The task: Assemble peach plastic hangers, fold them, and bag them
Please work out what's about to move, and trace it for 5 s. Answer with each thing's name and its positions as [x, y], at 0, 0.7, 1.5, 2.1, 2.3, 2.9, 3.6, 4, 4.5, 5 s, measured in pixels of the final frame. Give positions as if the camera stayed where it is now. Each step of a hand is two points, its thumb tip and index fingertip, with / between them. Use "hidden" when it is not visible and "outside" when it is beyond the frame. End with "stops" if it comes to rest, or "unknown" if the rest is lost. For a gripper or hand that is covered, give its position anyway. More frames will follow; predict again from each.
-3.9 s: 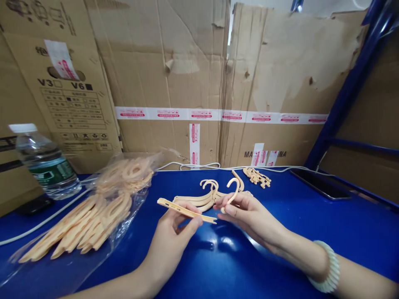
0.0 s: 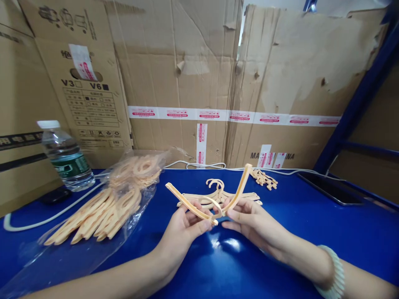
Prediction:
peach hanger arm: [190, 205] [194, 209] [198, 211] [196, 207] [186, 203] [207, 219] [202, 199] [201, 191] [198, 188] [198, 188]
peach hanger hook: [214, 202] [209, 205] [217, 205] [218, 199] [211, 185] [223, 194] [214, 173] [215, 173] [213, 170] [213, 170]
peach hanger arm: [238, 194] [235, 207] [238, 214] [235, 203] [245, 208] [241, 218] [226, 191] [226, 191] [230, 188] [230, 188]
left hand: [218, 221]/[205, 210] [218, 228]/[206, 216] [221, 232]/[208, 219] [220, 229]/[211, 213] [213, 213]/[198, 208] [210, 230]/[215, 212] unknown
right hand: [226, 212]/[222, 206] [219, 235]/[219, 225] [220, 237]/[220, 229] [216, 238]/[222, 227] [232, 222]/[237, 215] [252, 218]/[251, 212] [226, 190]/[223, 180] [231, 190]/[224, 184] [232, 215]/[223, 211] [238, 202]/[229, 203]

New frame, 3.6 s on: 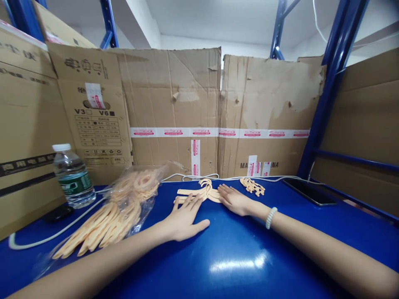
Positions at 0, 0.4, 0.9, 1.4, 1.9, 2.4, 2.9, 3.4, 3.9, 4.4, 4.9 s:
peach hanger arm: [197, 206] [195, 199] [193, 197] [193, 197] [193, 197] [192, 201] [193, 206] [192, 204] stops
small peach hanger clip: hidden hidden hidden hidden hidden [248, 176] [232, 184] [248, 182] [244, 186] [243, 187] [246, 184]
right hand: [219, 198]/[216, 190] [222, 198]/[217, 193] [223, 219]/[215, 217] [228, 207]/[221, 209] [246, 186]/[242, 184] [249, 175]/[248, 176] [241, 181]/[240, 184] [237, 190]/[239, 191] [236, 192]/[242, 194] [236, 198]/[242, 197] [235, 195]/[243, 195]

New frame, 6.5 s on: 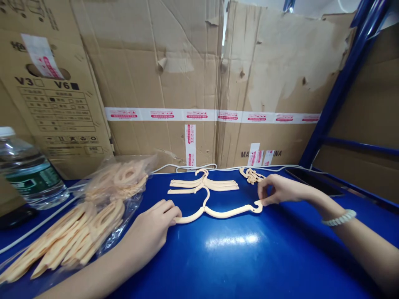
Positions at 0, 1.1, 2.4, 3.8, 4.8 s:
peach hanger arm: [189, 219] [187, 210] [187, 212] [186, 213] [182, 215]
peach hanger hook: [205, 189] [200, 188] [199, 190] stops
peach hanger arm: [228, 214] [227, 206] [225, 207] [224, 207] [222, 208]
small peach hanger clip: [259, 205] [254, 202] [252, 202] stops
left hand: [174, 215]/[181, 224] [173, 208]/[177, 210] [181, 222]/[192, 220] [177, 212]/[181, 215] [175, 198]/[180, 193]
right hand: [260, 206]/[262, 203] [257, 199]/[257, 199] [221, 181]/[213, 177] [260, 178]/[256, 180] [254, 179]/[251, 182]

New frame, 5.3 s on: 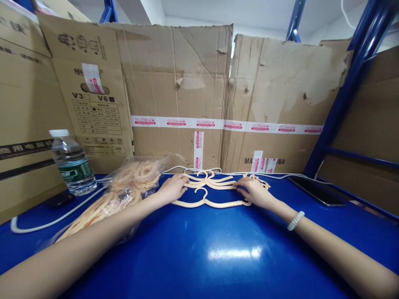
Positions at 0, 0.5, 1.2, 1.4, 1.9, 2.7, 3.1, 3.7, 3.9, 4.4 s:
peach plastic hanger: [205, 184] [206, 183] [205, 176] [211, 187] [205, 189] [206, 196] [206, 195] [203, 183] [197, 180] [204, 201]
small peach hanger clip: hidden [257, 180] [247, 170] [248, 183] [250, 176] [249, 186] [252, 185] [254, 179] [255, 179] [250, 197]
left hand: [189, 188]/[190, 181] [192, 187]/[193, 181] [187, 187]/[189, 188] [190, 202]/[190, 206] [187, 201]/[187, 204] [186, 203]/[187, 207] [187, 203]/[187, 208] [188, 202]/[188, 199] [186, 199]/[188, 196] [182, 207]/[183, 214]
right hand: [238, 188]/[232, 188] [255, 187]/[251, 183] [261, 163]/[258, 168] [247, 179]/[246, 182] [243, 190]/[245, 190] [242, 198]/[247, 200] [242, 199]/[248, 200] [243, 188]/[242, 187] [254, 179]/[250, 176] [255, 204]/[256, 204]

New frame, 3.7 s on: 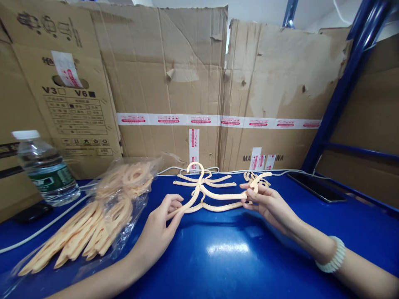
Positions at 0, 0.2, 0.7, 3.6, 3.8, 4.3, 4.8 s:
peach plastic hanger: [200, 186] [193, 184] [202, 205] [206, 208] stops
small peach hanger clip: [257, 207] [257, 207] [257, 207] [257, 207] [257, 207] [279, 207] [281, 207]
small peach hanger clip: [257, 180] [258, 180] [252, 199] [264, 208] [264, 208] [277, 208] [277, 210]
left hand: [184, 209]/[184, 205] [181, 205]/[184, 202] [178, 214]/[179, 222] [181, 216]/[188, 210] [181, 216]/[188, 210] [185, 220]/[190, 213] [183, 218]/[190, 216]
right hand: [245, 190]/[242, 189] [256, 180]/[251, 176] [257, 206]/[258, 206] [304, 181]/[313, 179] unknown

